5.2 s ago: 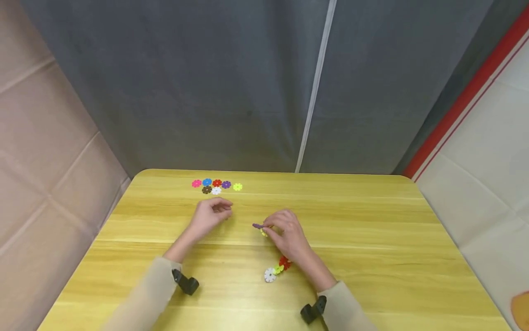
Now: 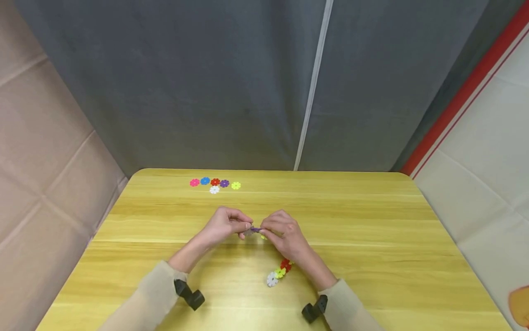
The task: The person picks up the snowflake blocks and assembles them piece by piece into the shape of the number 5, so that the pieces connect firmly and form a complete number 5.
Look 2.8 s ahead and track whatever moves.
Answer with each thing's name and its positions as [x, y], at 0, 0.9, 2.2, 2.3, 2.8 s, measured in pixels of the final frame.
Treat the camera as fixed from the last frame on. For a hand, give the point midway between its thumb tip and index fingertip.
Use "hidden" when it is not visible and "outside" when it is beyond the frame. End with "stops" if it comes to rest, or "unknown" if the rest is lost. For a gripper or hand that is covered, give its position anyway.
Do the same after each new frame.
multicolored snowflake block chain: [285, 265] [270, 214] [269, 201] [269, 202] [264, 201]
brown snowflake block: [248, 231] [249, 234] [263, 236] [263, 236] [264, 230]
left hand: [249, 227] [250, 231] [259, 231] [259, 231] [237, 211]

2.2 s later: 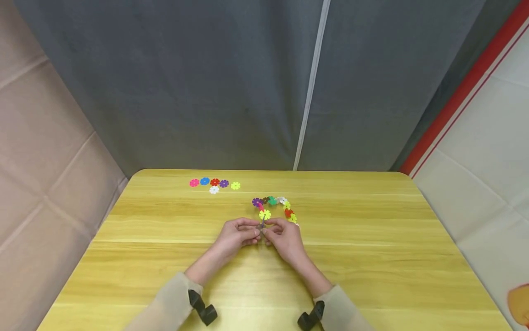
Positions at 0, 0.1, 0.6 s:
left hand: [258, 230] [258, 231] [237, 210]

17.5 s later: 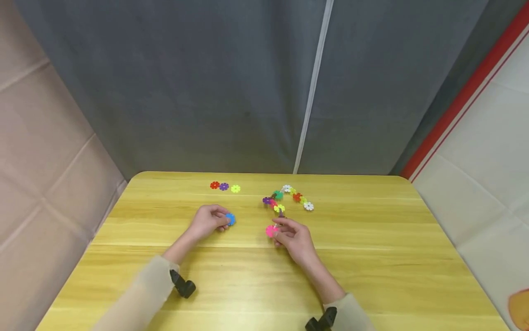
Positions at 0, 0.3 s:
blue snowflake block: [230, 219] [252, 231]
left hand: [229, 219] [250, 232]

